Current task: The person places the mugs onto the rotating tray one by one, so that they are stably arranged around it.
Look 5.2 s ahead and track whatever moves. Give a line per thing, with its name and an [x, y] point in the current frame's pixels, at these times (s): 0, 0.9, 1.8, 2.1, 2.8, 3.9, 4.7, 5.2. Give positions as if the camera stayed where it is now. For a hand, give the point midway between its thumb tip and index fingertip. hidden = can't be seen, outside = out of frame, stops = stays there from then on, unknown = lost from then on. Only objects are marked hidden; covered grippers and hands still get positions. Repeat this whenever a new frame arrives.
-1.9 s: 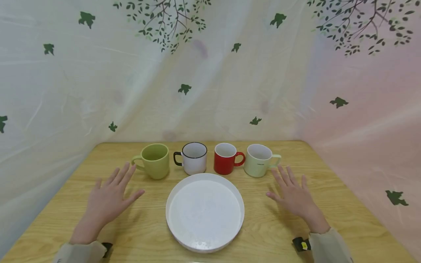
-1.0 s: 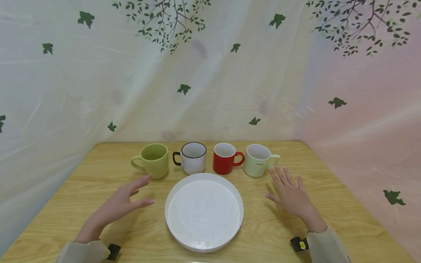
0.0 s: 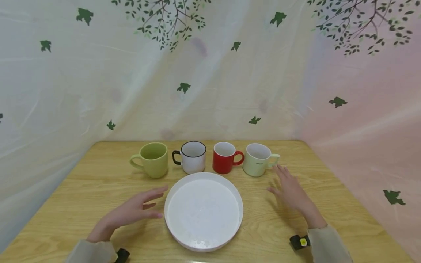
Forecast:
pale green mug: [257, 160] [257, 160] [257, 162] [257, 163] [256, 165] [234, 166] [211, 179] [207, 183]
right hand: [270, 176] [278, 159] [275, 161] [275, 163] [274, 165] [256, 164] [232, 172] [228, 177]

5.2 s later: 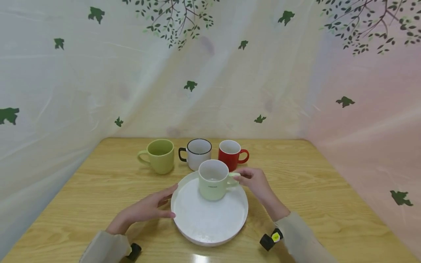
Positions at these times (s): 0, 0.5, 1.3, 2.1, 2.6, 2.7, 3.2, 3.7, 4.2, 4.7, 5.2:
pale green mug: [213, 180] [214, 180] [214, 176] [211, 175] [206, 174] stops
right hand: [233, 175] [234, 176] [232, 172] [229, 168] [240, 152] [244, 149] [249, 151] [247, 151] [246, 154] [246, 156] [247, 159]

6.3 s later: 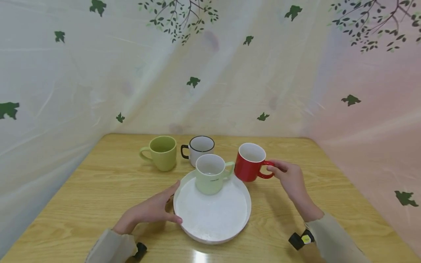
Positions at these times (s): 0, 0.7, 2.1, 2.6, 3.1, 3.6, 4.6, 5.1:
red mug: [250, 162] [247, 169] [227, 167] [222, 165] [223, 171] [219, 173] [221, 175] [222, 175]
right hand: [268, 163] [267, 169] [246, 168] [241, 166] [242, 171] [237, 172] [237, 173] [239, 182]

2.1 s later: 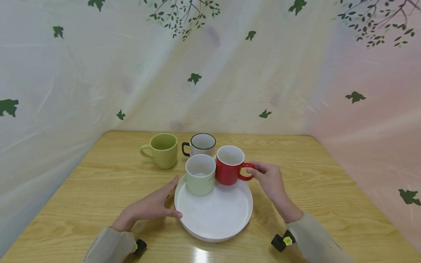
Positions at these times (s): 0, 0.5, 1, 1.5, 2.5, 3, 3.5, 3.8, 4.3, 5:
red mug: [229, 165] [223, 163] [225, 169] [220, 171] [222, 173] stops
right hand: [248, 166] [242, 164] [243, 169] [238, 170] [239, 171] [240, 180] [239, 185] [240, 187] stops

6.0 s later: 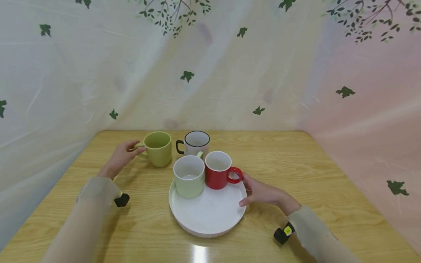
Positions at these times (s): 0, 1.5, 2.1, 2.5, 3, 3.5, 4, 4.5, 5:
olive green mug: [158, 149] [157, 150] [155, 151] [153, 153] [151, 156] [150, 158] [150, 163] [152, 171] [156, 178]
left hand: [144, 144] [142, 150] [140, 150] [136, 151] [133, 153] [130, 155] [129, 160] [129, 169] [133, 173]

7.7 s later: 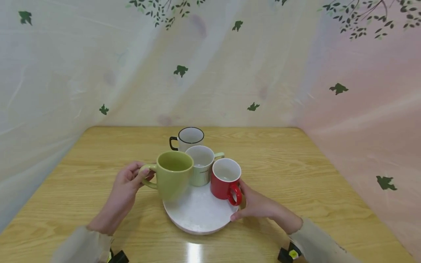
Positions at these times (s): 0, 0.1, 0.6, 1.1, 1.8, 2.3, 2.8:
olive green mug: [174, 175] [175, 175] [177, 178] [183, 186] [182, 185] [180, 182] [178, 182]
left hand: [151, 167] [152, 168] [154, 171] [162, 178] [164, 173] [169, 164] [174, 161]

